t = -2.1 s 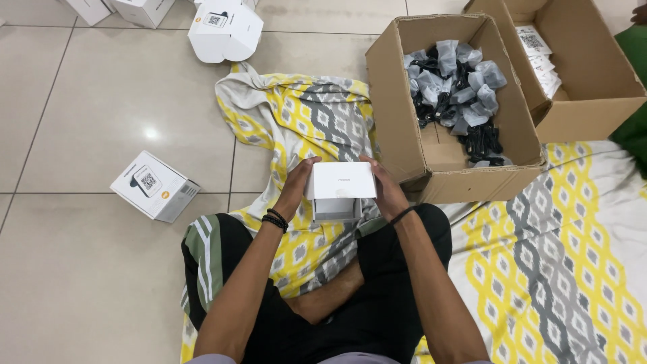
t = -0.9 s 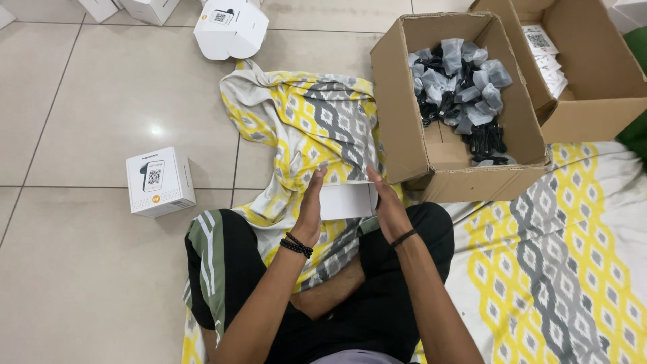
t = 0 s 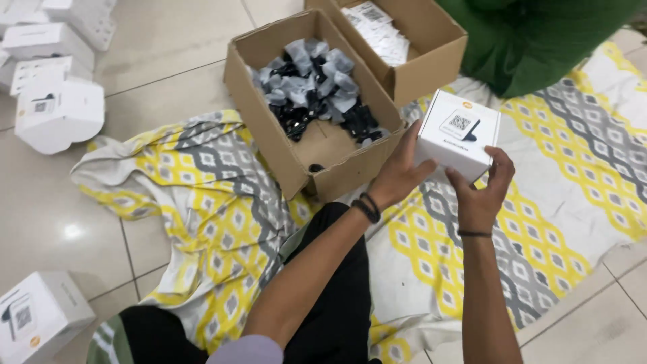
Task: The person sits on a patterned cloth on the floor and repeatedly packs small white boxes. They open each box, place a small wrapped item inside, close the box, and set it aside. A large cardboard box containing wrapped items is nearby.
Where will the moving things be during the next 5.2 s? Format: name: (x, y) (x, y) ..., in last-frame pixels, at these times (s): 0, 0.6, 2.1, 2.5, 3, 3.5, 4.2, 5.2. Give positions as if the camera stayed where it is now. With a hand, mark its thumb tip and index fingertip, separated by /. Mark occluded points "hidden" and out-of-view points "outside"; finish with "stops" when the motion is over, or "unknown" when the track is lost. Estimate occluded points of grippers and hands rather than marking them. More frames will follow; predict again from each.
white product box with QR code: (40, 315) (40, 315) (225, 232) (248, 222) (238, 241) (236, 234) (242, 233) (242, 229)
white cardboard insert: hidden hidden hidden hidden hidden (241, 232) (246, 227) (208, 276)
left hand: (435, 162)/(418, 118) (265, 243)/(259, 224) (185, 231)/(163, 209) (254, 275)/(237, 246) (247, 280)/(233, 256) (189, 221)/(148, 206) (242, 246)/(229, 232) (208, 285)/(190, 277)
right hand: (447, 171)/(486, 148) (345, 182)/(350, 167) (249, 231)/(248, 230) (268, 233)/(277, 236) (266, 270)/(265, 259) (268, 269)/(257, 249) (264, 280)/(253, 255) (262, 236)/(260, 221)

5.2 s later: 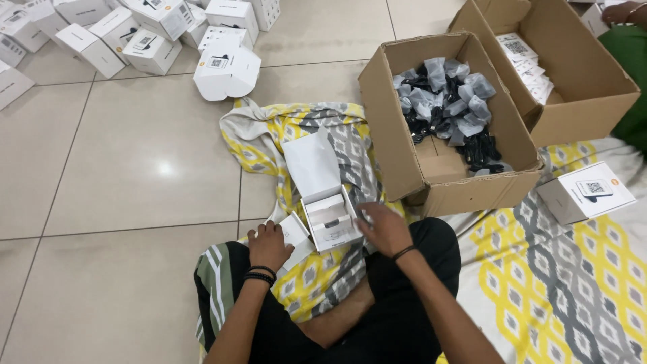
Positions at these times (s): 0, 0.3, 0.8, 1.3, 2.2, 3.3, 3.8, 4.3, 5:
coiled black cable: hidden hidden (433, 134) (381, 153) (343, 215) (328, 218) stops
plastic-wrapped adapter: hidden hidden hidden (434, 96) (416, 188) (356, 238) (349, 244) (352, 250) (330, 215)
left hand: (290, 247)/(277, 234) (321, 232)/(317, 218) (396, 190)/(396, 185) (388, 134)/(390, 129) (340, 221)/(340, 211) (356, 254)/(354, 241) (346, 254)/(344, 242) (344, 253)/(346, 238) (318, 228)/(320, 205)
right hand: (359, 222)/(360, 208) (435, 136)/(437, 128) (433, 134)/(436, 125) (433, 100)/(433, 95) (417, 194)/(428, 184) (358, 257)/(362, 245) (357, 259)/(351, 241) (349, 262)/(358, 242) (332, 210)/(337, 216)

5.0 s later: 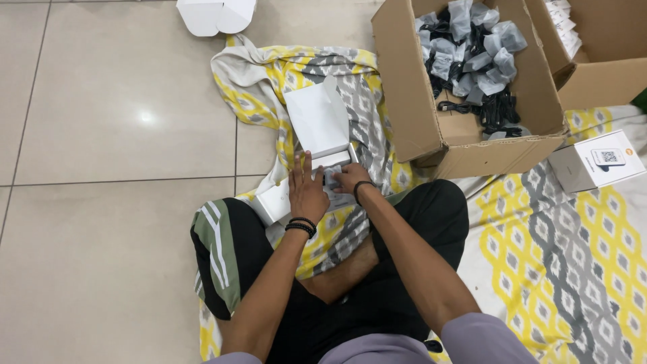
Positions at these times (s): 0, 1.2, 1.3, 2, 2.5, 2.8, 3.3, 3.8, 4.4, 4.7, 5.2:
white product box with QR code: (331, 164) (331, 164) (331, 164) (331, 164) (331, 164) (331, 164) (333, 170) (329, 174) (329, 174) (329, 176) (338, 182)
white cardboard insert: (274, 202) (282, 204) (280, 204) (278, 198) (336, 175) (337, 175) (336, 174) (339, 183) (335, 180) (329, 181) hidden
left hand: (319, 193)/(321, 168) (284, 219)/(273, 209) (285, 220)/(278, 211) (283, 220)/(266, 205) (314, 189)/(314, 176) (316, 188)/(316, 176) (326, 191)/(310, 168) (352, 187)/(349, 163) (341, 187)/(344, 171) (294, 145)/(284, 140) (281, 158)/(301, 159)
right hand: (332, 173)/(337, 180) (299, 205)/(301, 186) (299, 207)/(300, 187) (298, 207)/(302, 188) (359, 174)/(364, 156) (360, 175)/(363, 160) (356, 178)/(357, 161) (358, 194)/(360, 170) (354, 199)/(359, 176) (353, 126)/(341, 133) (382, 135)/(350, 144)

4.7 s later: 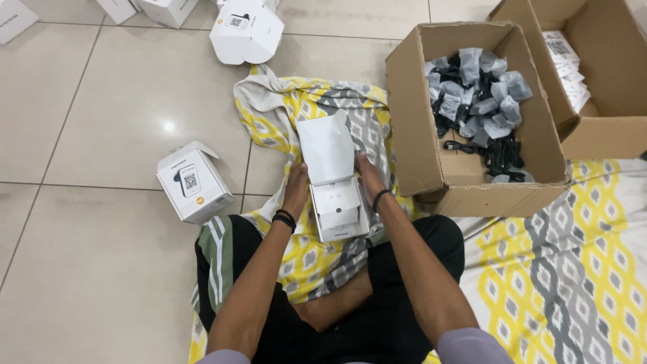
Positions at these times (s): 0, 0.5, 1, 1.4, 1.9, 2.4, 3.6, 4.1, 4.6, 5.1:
white product box with QR code: (337, 197) (345, 203) (340, 210) (340, 208) (343, 220) (344, 209) outside stops
white product box with QR code: (194, 184) (194, 184) (194, 184) (194, 184) (194, 184) (194, 184) (194, 184) (188, 186) (213, 193) (343, 211)
left hand: (306, 165)/(297, 159) (293, 175)/(312, 178) (331, 211)/(316, 196) (306, 200)/(317, 189) (310, 198)/(327, 195) (328, 210)/(312, 194) (508, 229)/(516, 208) (215, 211)/(189, 200) (181, 196)/(176, 198) (313, 183)/(325, 174)
right hand: (364, 152)/(352, 157) (391, 163)/(360, 168) (358, 210)/(357, 200) (380, 208)/(362, 197) (377, 202)/(360, 196) (358, 214)/(365, 194) (593, 233)/(601, 229) (249, 212)/(248, 199) (229, 209)/(227, 193) (381, 222)/(377, 212)

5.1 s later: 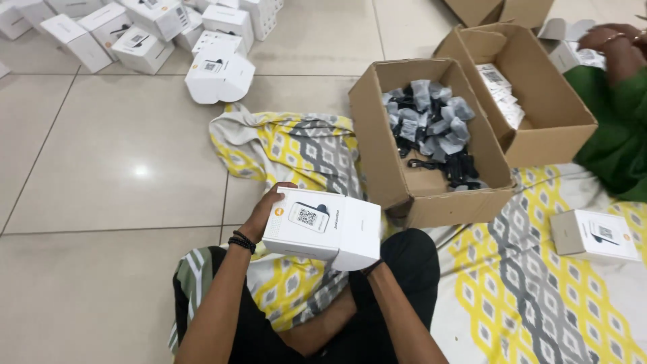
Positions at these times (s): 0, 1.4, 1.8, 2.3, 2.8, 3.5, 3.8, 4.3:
white product box with QR code: (315, 225) (327, 212) (321, 205) (323, 205) (326, 211) (329, 201) stops
white cardboard insert: hidden hidden (321, 211) (327, 208) (327, 183) (276, 207) (270, 213) (270, 213)
coiled black cable: (423, 164) (423, 164) (423, 164) (423, 164) (423, 164) (423, 164) (417, 152) (461, 133)
left hand: (282, 196)/(292, 187) (322, 243)/(330, 228) (287, 148)/(291, 124) (321, 216)/(320, 205) (319, 207)/(310, 183) (282, 212)/(266, 193) (361, 176)/(359, 160) (413, 130)/(415, 118)
right hand: (350, 230)/(345, 222) (333, 250)/(333, 242) (332, 245)/(326, 229) (329, 254)/(325, 234) (326, 257)/(327, 235) (380, 178)/(381, 173) (420, 150)/(420, 138) (451, 151)/(455, 143)

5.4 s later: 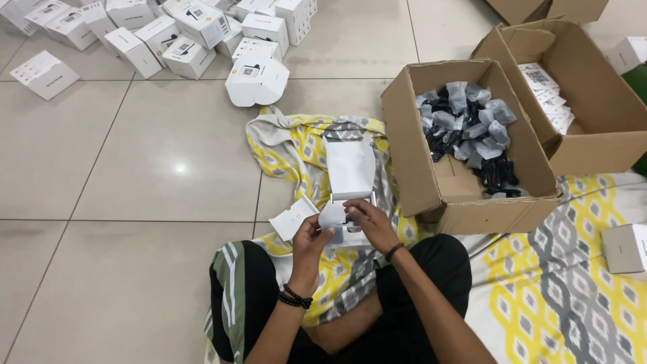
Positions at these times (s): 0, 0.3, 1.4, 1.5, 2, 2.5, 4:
white cardboard insert: (293, 219) (293, 219) (293, 219) (293, 219) (293, 219) (293, 219) (351, 209)
plastic-wrapped adapter: (333, 217) (343, 230) (342, 235) (343, 233) (351, 224) (349, 211) hidden
left hand: (332, 229)/(329, 217) (339, 227)/(344, 224) (343, 211)/(340, 212) (341, 208)/(337, 213) (332, 224)/(331, 213) (337, 222)/(336, 204) (326, 222)/(328, 201)
right hand: (350, 213)/(346, 207) (341, 248)/(341, 229) (346, 257)/(345, 238) (347, 256)/(346, 240) (352, 225)/(353, 224) (353, 207)/(351, 214) (372, 213)/(375, 200)

